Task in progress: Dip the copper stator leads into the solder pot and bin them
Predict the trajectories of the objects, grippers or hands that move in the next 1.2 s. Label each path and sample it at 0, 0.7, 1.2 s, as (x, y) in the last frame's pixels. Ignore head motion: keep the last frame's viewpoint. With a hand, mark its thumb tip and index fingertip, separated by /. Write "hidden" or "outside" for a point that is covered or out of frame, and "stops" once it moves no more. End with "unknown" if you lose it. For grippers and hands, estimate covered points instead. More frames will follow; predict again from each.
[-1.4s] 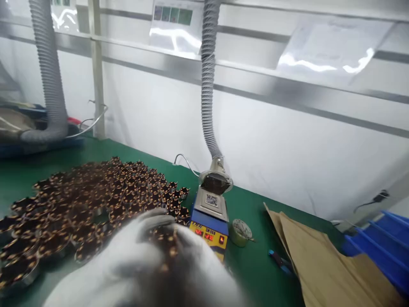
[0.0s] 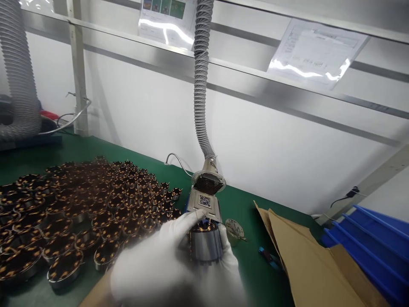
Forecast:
copper-wound stator: (206, 241) (191, 239) (192, 245)
left hand: (198, 258)/(202, 210) (187, 212)/(184, 211) (171, 199)/(171, 196)
right hand: (223, 227)/(192, 227) (193, 249)/(192, 221) (178, 250)/(202, 226)

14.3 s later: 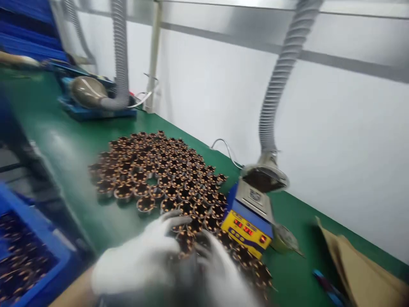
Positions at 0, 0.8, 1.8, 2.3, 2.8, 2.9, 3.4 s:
copper-wound stator: (184, 252) (247, 306) outside outside outside outside outside
left hand: (170, 274)/(179, 261) outside/(243, 271) outside/(241, 280) (251, 284)/(243, 279) (229, 240)/(224, 234) (247, 261)/(235, 239) (252, 271)/(244, 254)
right hand: (217, 269)/(211, 239) (268, 298)/(241, 277) outside/(240, 288) outside/(231, 269) outside/(260, 290) outside/(270, 297) outside/(260, 291)

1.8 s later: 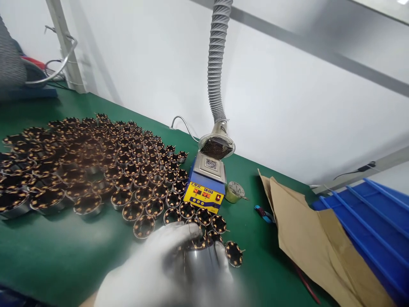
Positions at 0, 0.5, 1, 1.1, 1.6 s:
left hand: (189, 277)/(189, 236) (190, 237)/(187, 235) (167, 208)/(168, 204) (183, 220)/(179, 205) (191, 227)/(189, 214)
right hand: (218, 244)/(187, 243) (195, 272)/(184, 230) (180, 262)/(206, 237) (182, 261)/(211, 238) (178, 264)/(206, 237)

